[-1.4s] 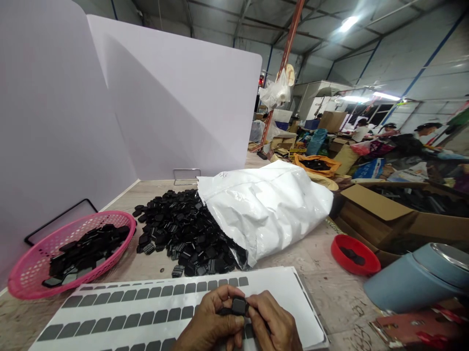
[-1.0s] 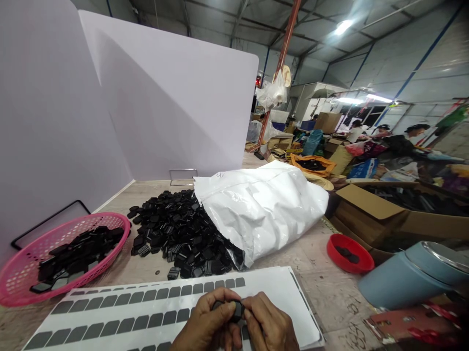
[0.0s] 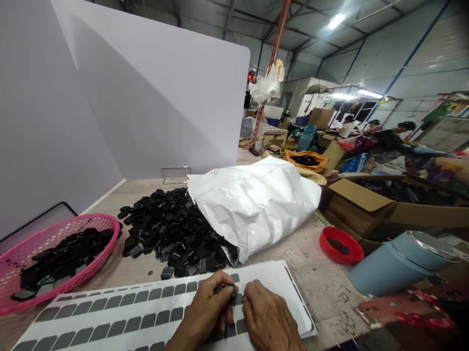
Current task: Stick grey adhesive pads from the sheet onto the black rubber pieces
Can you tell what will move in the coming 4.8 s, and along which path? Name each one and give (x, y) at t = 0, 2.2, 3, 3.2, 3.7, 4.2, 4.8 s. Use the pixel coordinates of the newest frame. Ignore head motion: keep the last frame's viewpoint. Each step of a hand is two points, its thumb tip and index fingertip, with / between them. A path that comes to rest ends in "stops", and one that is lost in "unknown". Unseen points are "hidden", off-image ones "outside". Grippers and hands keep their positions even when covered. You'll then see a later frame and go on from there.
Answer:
grey adhesive pad: (239, 299) (248, 299) (229, 305) (223, 307) stops
small metal tweezers: hidden (257, 297) (239, 303) (233, 304) stops
left hand: (233, 284)/(234, 288) (166, 273)/(164, 268) (227, 324)/(224, 296) (229, 332)/(227, 302) stops
right hand: (251, 300)/(242, 305) (259, 298)/(255, 305) (243, 304)/(236, 307) (238, 307)/(230, 310) stops

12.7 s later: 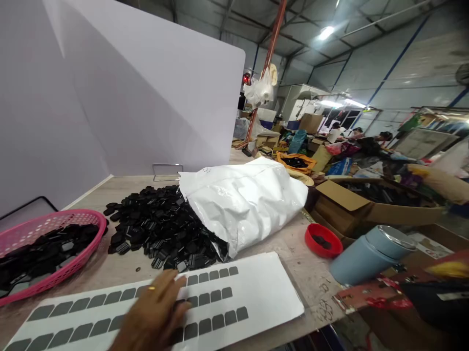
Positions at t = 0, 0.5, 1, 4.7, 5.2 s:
white sheet of grey pads: (170, 305) (166, 318) stops
left hand: (181, 305)/(187, 280) outside/(247, 316) outside/(250, 324) (211, 302)/(208, 306) (209, 333)/(212, 297)

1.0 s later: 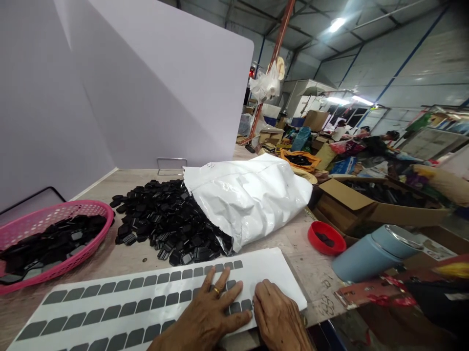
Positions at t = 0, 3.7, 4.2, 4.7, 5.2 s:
grey adhesive pad: (246, 305) hidden hidden hidden (212, 304)
left hand: (228, 350)/(253, 316) (217, 294)/(213, 297) (215, 323)/(217, 289) (219, 316)/(213, 292) (220, 321)/(215, 296)

